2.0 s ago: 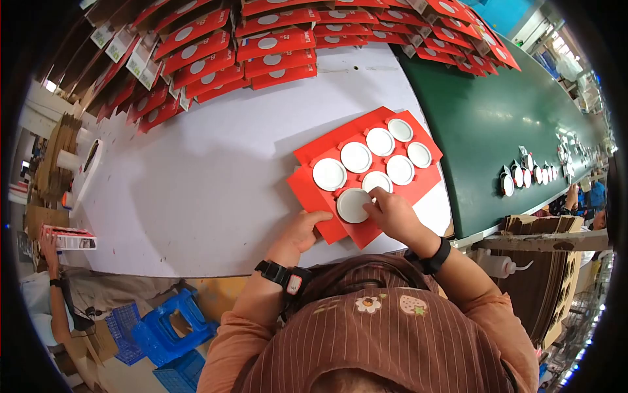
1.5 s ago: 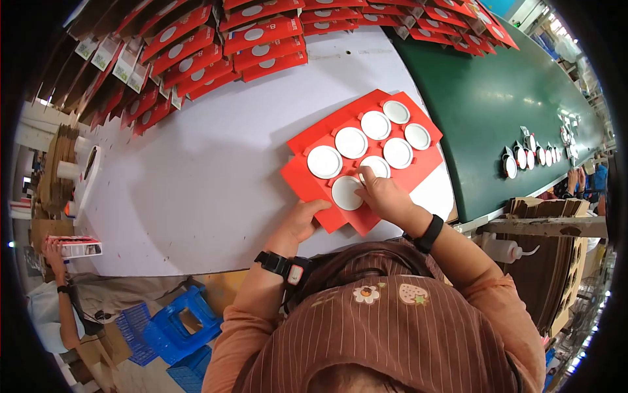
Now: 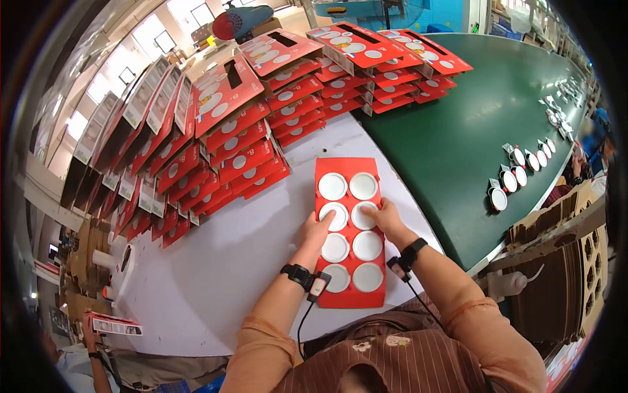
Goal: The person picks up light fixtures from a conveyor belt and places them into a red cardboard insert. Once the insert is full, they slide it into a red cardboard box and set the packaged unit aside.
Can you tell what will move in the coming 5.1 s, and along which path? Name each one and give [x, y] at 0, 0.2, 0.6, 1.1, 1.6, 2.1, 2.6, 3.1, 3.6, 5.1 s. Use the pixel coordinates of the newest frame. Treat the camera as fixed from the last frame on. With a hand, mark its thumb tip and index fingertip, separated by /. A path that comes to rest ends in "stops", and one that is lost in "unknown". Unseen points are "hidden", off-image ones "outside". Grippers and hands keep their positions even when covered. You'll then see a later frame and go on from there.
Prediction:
red cardboard insert filled with lights: [350, 233] [354, 228] [357, 250] [359, 257] [358, 255] [359, 254] [357, 253] [375, 273] [389, 274] [401, 251]
round white light fixture: [368, 277] [380, 272] [383, 299] [384, 302] [387, 302] [385, 299] [383, 299] [392, 324] [400, 325] [408, 293]
red Xanlite cardboard box: [355, 44] [355, 44] [355, 44] [355, 44] [355, 44] [357, 39] [377, 18] [430, 156] [406, 167] [420, 156]
left hand: [332, 212]/[325, 210] [329, 212]/[326, 209] [334, 213]/[308, 197] [336, 218]/[313, 189] [330, 206]/[314, 198] [334, 212]/[324, 207] [332, 213]/[321, 208] [349, 217]/[342, 206] [374, 220]/[368, 207] [390, 193]/[379, 180]
right hand: [361, 207]/[367, 202] [361, 204]/[367, 196] [359, 210]/[371, 206] [363, 214]/[380, 195] [367, 212]/[374, 188] [398, 66]/[387, 45] [420, 17]/[420, 17] [438, 146]/[436, 139] [393, 190]/[389, 187] [433, 213]/[451, 202]

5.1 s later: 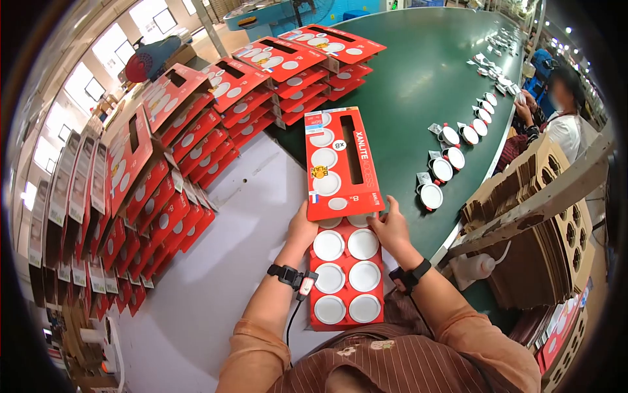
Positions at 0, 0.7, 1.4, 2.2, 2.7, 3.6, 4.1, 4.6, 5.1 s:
red cardboard insert filled with lights: [346, 265] [344, 274] [336, 271] [329, 278] [328, 281] [327, 288] stops
round white light fixture: [365, 308] [366, 318] [361, 315] [358, 316] [356, 316] [354, 325] stops
red Xanlite cardboard box: [341, 162] [333, 178] [310, 181] [305, 214] [305, 219] [305, 219] [305, 215] [311, 236] [311, 231]
left hand: [318, 209]/[305, 198] [305, 229]/[304, 237] [309, 239]/[312, 223] [297, 269]/[278, 250] [316, 293]/[295, 276] [311, 313]/[288, 293] [292, 271]/[285, 259] [292, 289]/[291, 286] [308, 284]/[295, 271]
right hand: [370, 218]/[388, 200] [376, 221]/[380, 226] [351, 240]/[359, 240] [347, 252]/[357, 238] [350, 280]/[362, 261] [371, 290]/[367, 271] [361, 253]/[359, 249] [370, 273]/[369, 270] [366, 269]/[369, 266]

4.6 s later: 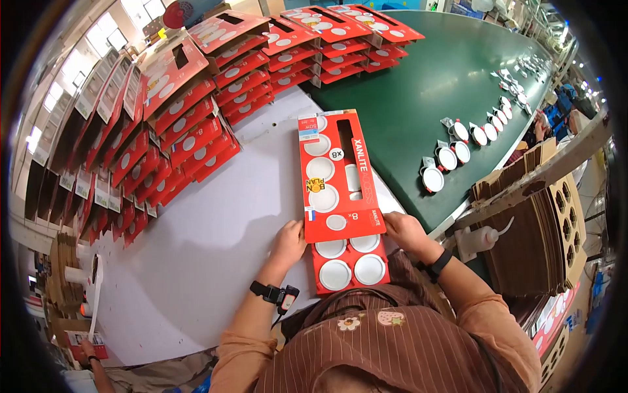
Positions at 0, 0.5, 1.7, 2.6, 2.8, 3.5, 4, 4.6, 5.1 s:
red cardboard insert filled with lights: [346, 230] [346, 230] [326, 232] [267, 250] [266, 256] [283, 244] [294, 238] [290, 243] hidden
round white light fixture: [370, 269] [370, 269] [335, 270] [270, 284] [256, 287] [259, 280] hidden hidden hidden
red Xanlite cardboard box: [339, 174] [338, 171] [340, 171] [323, 211] [324, 213] [330, 208] [300, 233] [288, 245] [147, 295]
left hand: [307, 228]/[305, 227] [322, 227]/[310, 214] [303, 266]/[294, 265] [278, 265]/[270, 248] [273, 260]/[264, 242] [246, 264]/[235, 261] [232, 271]/[240, 264] [247, 290]/[254, 285] [228, 307]/[227, 305]
right hand: [385, 222]/[384, 222] [382, 217]/[384, 218] [360, 171]/[368, 169] [351, 213]/[356, 209] [377, 157]/[377, 144] [381, 159]/[384, 162] [347, 182]/[352, 184] [328, 191]/[337, 182] [347, 235]/[339, 218]

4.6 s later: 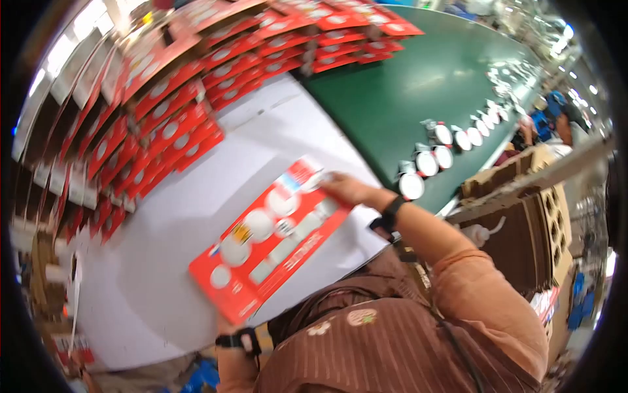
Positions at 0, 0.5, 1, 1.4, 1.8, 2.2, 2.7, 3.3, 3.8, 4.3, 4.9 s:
red Xanlite cardboard box: [272, 239] [128, 295] stops
red cardboard insert with eight holes: hidden [554, 320] [563, 279] [566, 243] [565, 207] [340, 175] [275, 239] [293, 239] stops
round white light fixture: [411, 186] [411, 186] [411, 186] [411, 186] [411, 186] [405, 190] [398, 193] [376, 210] [363, 239] [345, 231] [340, 194]
left hand: [233, 289]/[239, 283] [214, 307]/[211, 304] unknown
right hand: [317, 184]/[326, 175] [344, 234]/[335, 216] unknown

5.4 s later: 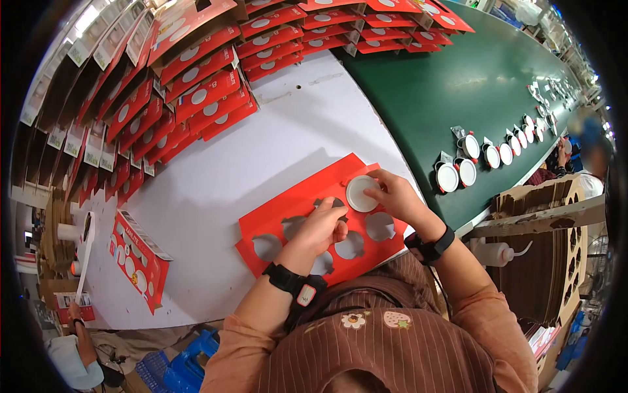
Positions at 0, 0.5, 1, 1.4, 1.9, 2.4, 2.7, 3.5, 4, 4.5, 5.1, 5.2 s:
red cardboard insert with eight holes: [322, 224] [328, 226] [336, 222] [314, 208] [309, 209] [309, 209] [309, 209] [308, 213] [309, 210] [315, 208] stops
round white light fixture: [363, 194] [371, 196] [373, 195] [343, 174] [348, 174] [348, 174] [348, 174] [348, 178] [351, 175] [357, 177] [360, 181] [361, 182]
round white light fixture: [447, 178] [447, 178] [447, 178] [439, 180] [395, 200] [381, 238] [386, 225] [364, 210] [362, 207] [365, 209] [368, 215] [369, 217]
round white light fixture: [467, 172] [467, 172] [467, 172] [467, 172] [467, 172] [467, 172] [467, 172] [467, 172] [467, 172] [467, 172] [467, 172] [453, 176]
left hand: [345, 206]/[341, 205] [366, 208]/[358, 209] [365, 204]/[355, 203] [342, 188]/[321, 180] [382, 210]/[391, 183] [373, 243]/[381, 217] [351, 225]/[343, 208] [353, 224]/[340, 215] [355, 222]/[348, 216] [357, 221]/[338, 209] [361, 228]/[340, 211] [363, 231]/[342, 214]
right hand: [368, 191]/[371, 176] [379, 188]/[392, 164] [398, 188]/[406, 169] [441, 185]/[449, 193] [403, 205]/[416, 198] [390, 242]/[399, 225] [393, 220]/[394, 216] [369, 204]/[377, 199] [370, 200]/[381, 201] [376, 210]/[391, 190] [424, 194]/[434, 188] [451, 181]/[463, 180]

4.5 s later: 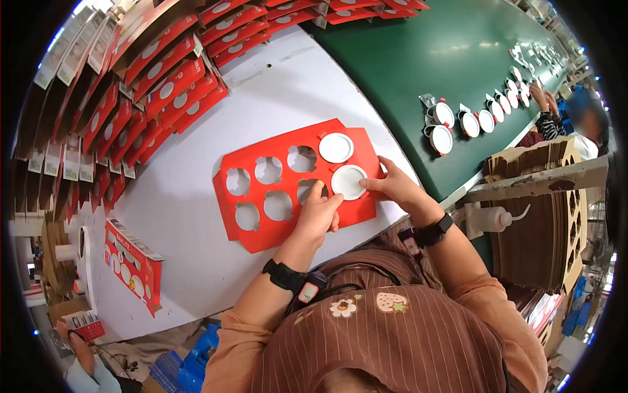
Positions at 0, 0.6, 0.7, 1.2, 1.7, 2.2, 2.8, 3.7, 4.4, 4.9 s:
red cardboard insert with eight holes: [296, 186] [302, 186] [301, 185] [300, 183] [300, 183] [300, 183] [313, 198] [314, 206] [308, 200] [306, 171]
round white light fixture: [337, 148] [341, 153] [342, 154] [345, 152] [345, 152] [345, 152] [353, 157] [364, 165] [354, 164] [342, 141]
round white light fixture: [348, 182] [353, 188] [354, 190] [353, 189] [353, 189] [353, 189] [375, 206] [373, 210] [363, 208] [353, 177]
round white light fixture: [442, 140] [442, 140] [440, 140] [407, 146] [376, 204] [358, 181] [331, 172] [326, 181] [320, 179] [308, 150]
round white light fixture: [444, 115] [444, 115] [444, 115] [444, 115] [444, 115] [444, 115] [444, 115] [444, 115] [444, 115] [428, 122]
left hand: [341, 195]/[321, 184] [346, 202]/[324, 186] [349, 205]/[326, 189] [355, 195]/[353, 163] [363, 211]/[373, 182] [311, 169]/[302, 158] [311, 183]/[303, 176] [323, 193]/[313, 189] [312, 191]/[301, 180] [300, 164]/[281, 153]
right hand: [360, 181]/[375, 159] [410, 160]/[420, 153] [438, 144]/[451, 143] [412, 154]/[424, 148] [383, 210]/[391, 188] [365, 175]/[366, 171] [338, 166]/[348, 161] [337, 171]/[344, 164] [363, 184]/[362, 178] [423, 129]/[435, 127]

